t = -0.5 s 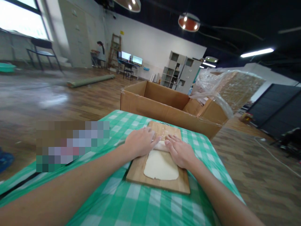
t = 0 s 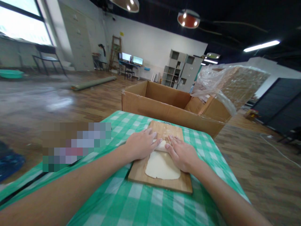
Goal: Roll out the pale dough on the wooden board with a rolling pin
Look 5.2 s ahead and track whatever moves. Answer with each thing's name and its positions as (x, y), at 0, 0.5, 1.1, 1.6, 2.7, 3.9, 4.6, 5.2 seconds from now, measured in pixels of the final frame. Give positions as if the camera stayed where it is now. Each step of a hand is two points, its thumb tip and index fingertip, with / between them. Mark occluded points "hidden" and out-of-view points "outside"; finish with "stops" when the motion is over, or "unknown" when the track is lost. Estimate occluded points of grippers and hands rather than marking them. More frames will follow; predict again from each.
wooden rolling pin: (161, 146) (161, 148) (161, 158) (164, 145) (162, 143) (161, 144) (160, 144) (159, 152)
left hand: (159, 141)/(157, 138) (160, 146)/(160, 143) (160, 159)/(155, 141) (162, 136)/(159, 134) (162, 134)/(160, 130) (159, 140)/(158, 136) (158, 140)/(157, 134) (155, 153)/(154, 142)
right hand: (166, 146)/(169, 137) (164, 150)/(168, 138) (163, 177)/(170, 151) (170, 137)/(164, 134) (168, 137)/(164, 133) (164, 142)/(162, 136) (165, 142)/(160, 135) (162, 160)/(166, 141)

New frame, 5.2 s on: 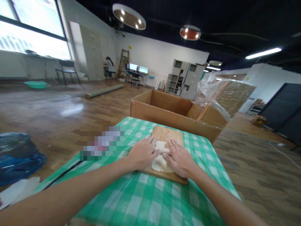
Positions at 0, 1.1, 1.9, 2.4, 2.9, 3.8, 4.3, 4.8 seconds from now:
wooden rolling pin: (161, 151) (161, 146) (161, 142) (162, 139) (160, 144) (160, 142) (161, 141) (162, 139)
left hand: (158, 151)/(157, 143) (159, 142)/(156, 136) (157, 136)/(160, 133) (159, 131)/(160, 128) (159, 139)/(157, 132) (157, 137)/(159, 132) (157, 134)/(160, 132) (158, 131)/(160, 128)
right hand: (164, 156)/(167, 143) (164, 144)/(167, 137) (166, 138)/(161, 134) (168, 134)/(164, 130) unknown

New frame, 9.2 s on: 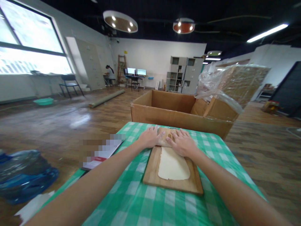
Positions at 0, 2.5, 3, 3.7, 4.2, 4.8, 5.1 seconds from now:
wooden rolling pin: (164, 143) hidden (166, 157) (169, 146) (168, 142) (168, 145) (168, 151)

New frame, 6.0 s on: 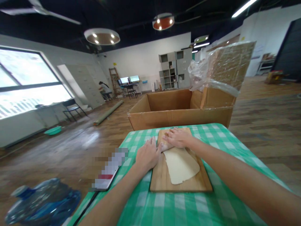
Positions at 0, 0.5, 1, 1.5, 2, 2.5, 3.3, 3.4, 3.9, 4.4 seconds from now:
wooden rolling pin: (164, 147) (163, 150) (173, 163) (169, 148) (169, 147) (168, 146) (170, 156) (167, 153) (166, 144) (165, 150)
left hand: (161, 146)/(158, 141) (164, 150)/(159, 143) (174, 175)/(167, 158) (168, 144)/(165, 136) unknown
right hand: (166, 142)/(163, 138) (165, 143)/(170, 138) (181, 186)/(180, 153) (174, 144)/(170, 139) unknown

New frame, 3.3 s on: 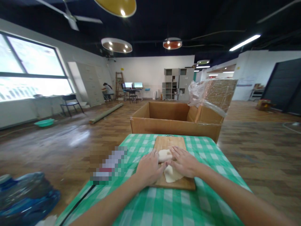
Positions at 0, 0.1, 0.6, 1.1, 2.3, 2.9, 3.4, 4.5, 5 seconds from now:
wooden rolling pin: (164, 158) (162, 156) (161, 149) (161, 154) (161, 149) (164, 159) (164, 158) (162, 155) (166, 165)
left hand: (166, 163)/(159, 156) (163, 154)/(158, 153) (155, 145)/(160, 140) (161, 151)/(157, 146) (157, 145)/(159, 141) (163, 163)/(158, 154) (163, 160)/(157, 151) (162, 152)/(155, 149) (165, 178)/(159, 166)
right hand: (168, 163)/(169, 150) (166, 152)/(166, 147) (164, 142)/(160, 139) (164, 149)/(166, 144) (163, 141)/(164, 139) (167, 166)/(170, 151) (168, 157)/(168, 149) (166, 152)/(170, 144) (175, 178)/(173, 158)

